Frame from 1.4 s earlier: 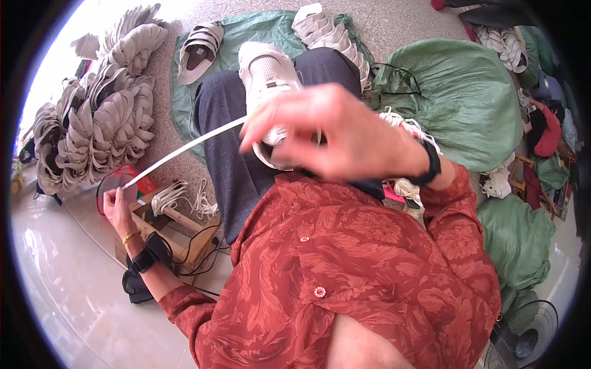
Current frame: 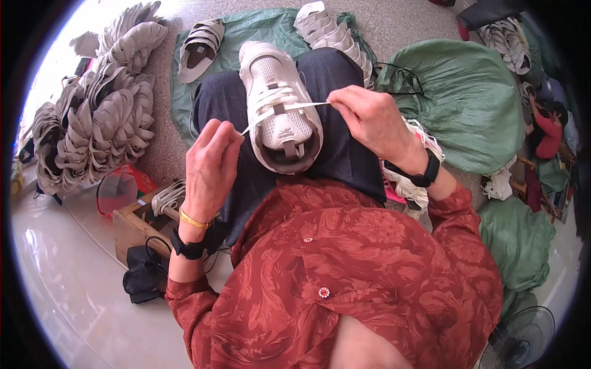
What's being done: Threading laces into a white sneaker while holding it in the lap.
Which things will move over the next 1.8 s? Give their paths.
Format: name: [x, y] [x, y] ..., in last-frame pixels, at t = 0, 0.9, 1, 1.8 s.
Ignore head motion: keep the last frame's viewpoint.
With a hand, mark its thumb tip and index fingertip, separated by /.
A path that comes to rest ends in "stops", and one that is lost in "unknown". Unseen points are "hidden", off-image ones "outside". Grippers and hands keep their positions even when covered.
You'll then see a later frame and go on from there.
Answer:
left hand: [237, 136]/[232, 137] [130, 170]/[127, 172] [126, 172]/[124, 174] [118, 129]/[115, 132]
right hand: [337, 103]/[335, 97] [435, 101]/[429, 95] [436, 102]/[431, 96] [397, 85]/[398, 95]

